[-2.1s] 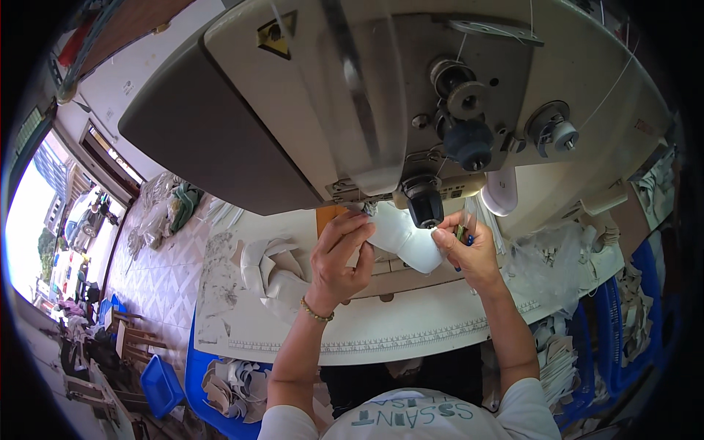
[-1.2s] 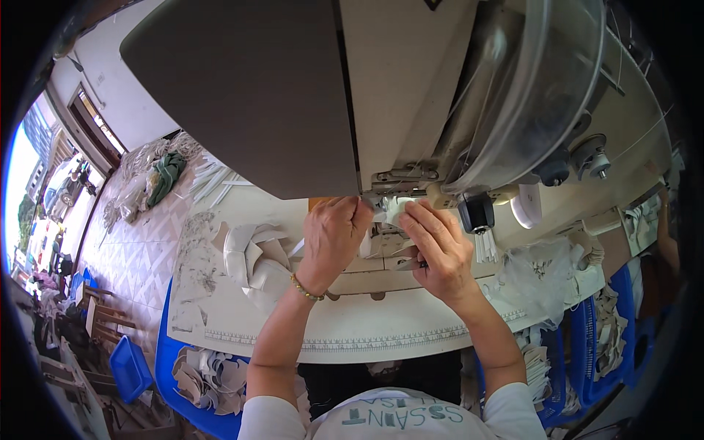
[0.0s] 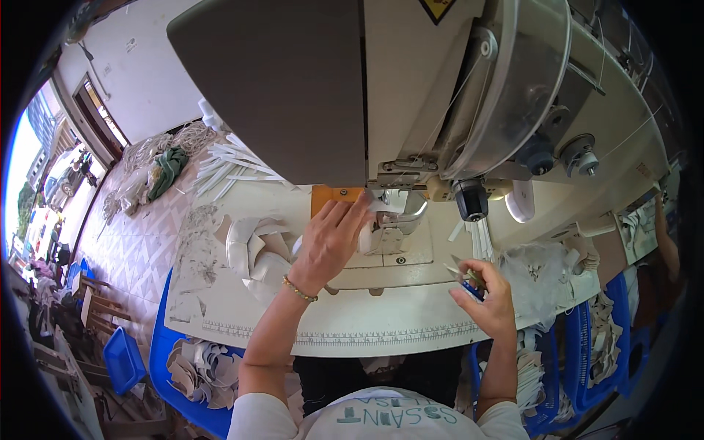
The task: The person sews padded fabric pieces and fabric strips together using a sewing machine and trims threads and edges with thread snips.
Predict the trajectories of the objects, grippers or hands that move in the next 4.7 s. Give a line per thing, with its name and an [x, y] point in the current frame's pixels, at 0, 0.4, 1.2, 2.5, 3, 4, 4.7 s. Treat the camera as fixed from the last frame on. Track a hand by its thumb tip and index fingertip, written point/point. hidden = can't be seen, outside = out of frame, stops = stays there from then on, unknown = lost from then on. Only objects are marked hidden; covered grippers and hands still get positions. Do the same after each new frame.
thread snips with blue handle: [468, 282] [369, 258] [353, 258] [371, 267] [421, 278] [476, 216] [425, 303]
white padded fabric piece: [382, 206] [344, 213] [291, 176] [316, 164] stops
white padded fabric piece: [242, 244] [242, 244] [242, 244] [252, 237] [337, 257] [368, 287] [368, 292]
narrow white fabric strip: hidden hidden hidden hidden hidden [458, 228] [354, 304]
left hand: [362, 214]/[359, 199] [313, 227]/[326, 235] [264, 203]/[278, 206] [257, 238]/[232, 212] [350, 283]/[333, 243] [368, 273]/[356, 256] [338, 321]/[339, 311]
right hand: [460, 288]/[468, 266] [363, 272]/[373, 248] [349, 267]/[356, 247] [356, 270]/[364, 256] [414, 275]/[413, 266] [462, 202]/[457, 204] [408, 309]/[407, 290]

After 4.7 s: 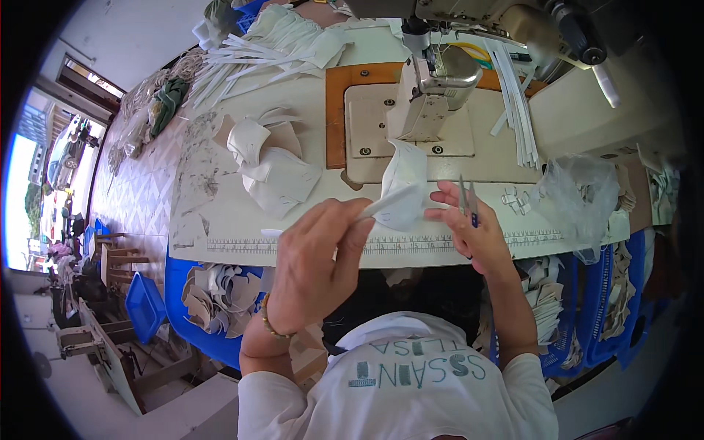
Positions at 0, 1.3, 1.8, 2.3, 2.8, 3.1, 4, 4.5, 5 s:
thread snips with blue handle: [470, 206] [420, 179] [456, 141] [450, 126] [453, 117] [450, 105] [458, 121] [452, 100] [458, 97]
white padded fabric piece: [403, 187] [380, 166] [396, 94] [430, 87] [430, 85] [425, 79] [394, 69] [387, 71] [402, 65]
narrow white fabric strip: [387, 201] [263, 261] [383, 121] [330, 147] [327, 149] [333, 148] [430, 162] [444, 165] [432, 157]
left hand: [366, 226]/[368, 211] [354, 213]/[349, 193] [372, 121]/[376, 116] [416, 72]/[408, 71] [415, 74]/[408, 66] [409, 69]/[406, 64] [408, 111]/[426, 99] [408, 104]/[425, 80] [380, 72]/[382, 58]
right hand: [451, 211]/[445, 189] [375, 208]/[379, 171] [423, 158]/[422, 129] [467, 134]/[458, 84] [470, 110]/[460, 83] [470, 108]/[463, 89] [470, 125]/[459, 87] [476, 115]/[458, 81] [479, 111]/[462, 81]

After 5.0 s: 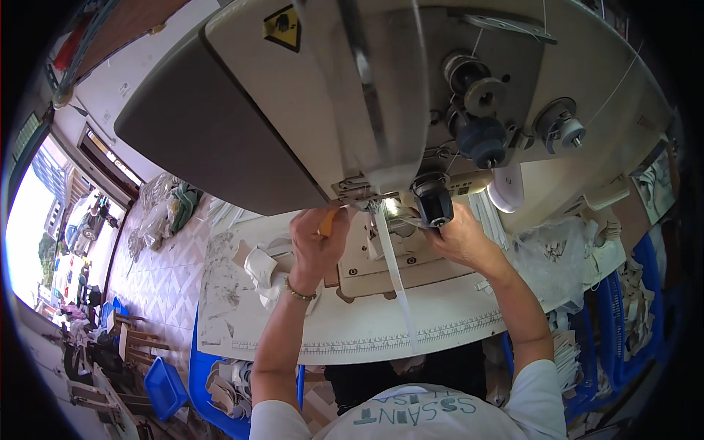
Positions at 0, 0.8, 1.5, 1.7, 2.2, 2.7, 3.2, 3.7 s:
thread snips with blue handle: [410, 221] [488, 267] [451, 291] [438, 271] [459, 241] [453, 243] [477, 253] [591, 234]
white padded fabric piece: [361, 209] [362, 206] [365, 239] [396, 249] [406, 238] [401, 229] [390, 216] [386, 212]
narrow white fabric strip: [395, 275] [417, 266] [369, 241] hidden hidden hidden [299, 273] hidden
left hand: [347, 216]/[347, 203] [363, 197]/[357, 183] [345, 203]/[347, 210] [363, 231]/[364, 256] [368, 228]/[363, 253] [353, 204]/[352, 213] [366, 216]/[356, 227] [366, 215]/[362, 224]
right hand: [431, 226]/[411, 207] [476, 261]/[467, 243] [429, 283]/[429, 261] [420, 275]/[422, 245] [438, 248]/[435, 228] [419, 253]/[427, 216] [465, 236]/[462, 214] [586, 218]/[599, 199]

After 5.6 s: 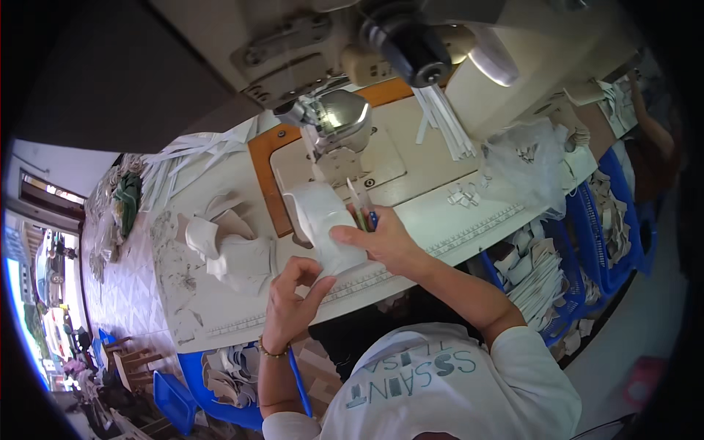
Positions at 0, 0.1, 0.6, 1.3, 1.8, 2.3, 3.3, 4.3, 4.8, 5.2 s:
thread snips with blue handle: [362, 209] [366, 238] [448, 201] [384, 241] [379, 196] [374, 203] [378, 156] [373, 145] [374, 136] [391, 144]
white padded fabric piece: [327, 225] [332, 235] [352, 234] [336, 220] [346, 228] [348, 231] [352, 140] [348, 139] [348, 137] [355, 124]
narrow white fabric strip: [319, 297] [331, 293] [349, 298] [330, 293] [320, 286] [317, 288] [335, 244] [338, 226] [343, 223] [437, 229]
small white folded fabric tab: hidden hidden [472, 191] [337, 203] [323, 227] [331, 224] hidden hidden hidden hidden
left hand: [321, 262]/[308, 245] [308, 244]/[300, 231] [313, 218]/[313, 207] [299, 217]/[310, 204] [327, 223]/[320, 205] [331, 228]/[325, 221] [314, 130]/[319, 134] [311, 130]/[313, 137] [306, 126]/[312, 132] [326, 147]/[317, 148]
right hand: [346, 223]/[347, 217] [345, 251]/[345, 239] [456, 207]/[461, 200] [356, 233]/[349, 204] [353, 228]/[349, 194] [345, 232]/[346, 203] [370, 186]/[365, 119] [366, 171]/[379, 131] [365, 170]/[375, 123] [404, 135]/[387, 105]

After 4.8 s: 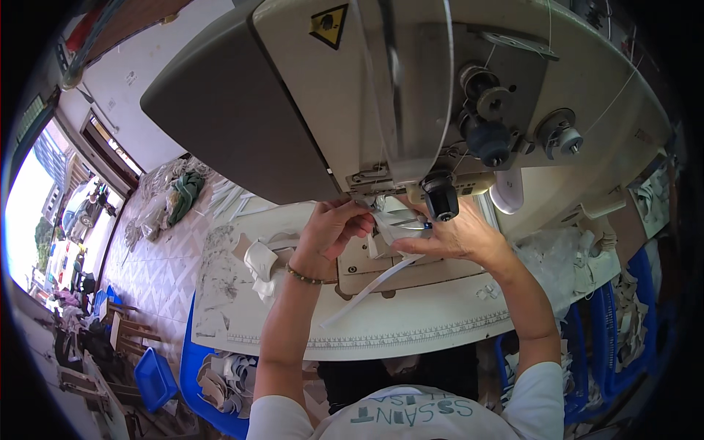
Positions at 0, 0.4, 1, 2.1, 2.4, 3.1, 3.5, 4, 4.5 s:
thread snips with blue handle: [412, 223] [424, 234] hidden [410, 257] [403, 249] [414, 258] [409, 255] [415, 250] [425, 253]
white padded fabric piece: [393, 220] [399, 211] [396, 210] [364, 219] [364, 217] [376, 238] [371, 237] [370, 238] [385, 241]
narrow white fabric strip: [372, 287] [445, 308] hidden hidden hidden hidden [305, 224] hidden hidden
left hand: [362, 203]/[365, 209] [373, 225]/[366, 223] [371, 233]/[379, 221] [358, 214]/[360, 213] [357, 213]/[356, 222] [381, 230]/[366, 218] [379, 230]/[368, 218] [383, 226]/[369, 212] [374, 228]/[366, 214]
right hand: [399, 250]/[417, 212] [437, 227]/[427, 201] [442, 203]/[433, 193] [423, 244]/[395, 216] [413, 239]/[398, 215] [415, 242]/[408, 228] [410, 240]/[411, 231] [420, 239]/[403, 214] [427, 242]/[408, 212]

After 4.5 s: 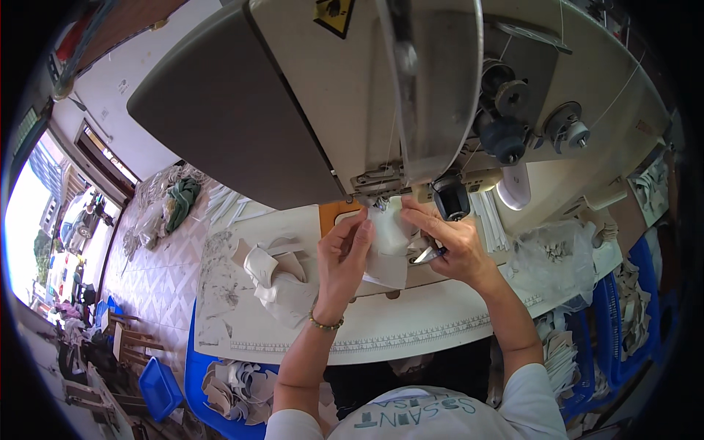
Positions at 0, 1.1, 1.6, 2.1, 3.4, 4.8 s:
thread snips with blue handle: [429, 252] [455, 237] [350, 343] [354, 285] [362, 280] [396, 276]
white padded fabric piece: [388, 242] [406, 238] [337, 287] [315, 297] [334, 296] [227, 233]
narrow white fabric strip: hidden [386, 286] [372, 331] [359, 369] [373, 374] [324, 281]
left hand: [376, 229]/[368, 215] [384, 228]/[373, 216] [323, 283]/[341, 271] [295, 273]/[329, 272] [313, 272]/[345, 271] [198, 216]/[226, 198]
right hand: [430, 241]/[410, 211] [430, 236]/[432, 216] [350, 351]/[336, 303] [361, 297]/[360, 275] [368, 292]/[369, 269] [389, 280]/[393, 261]

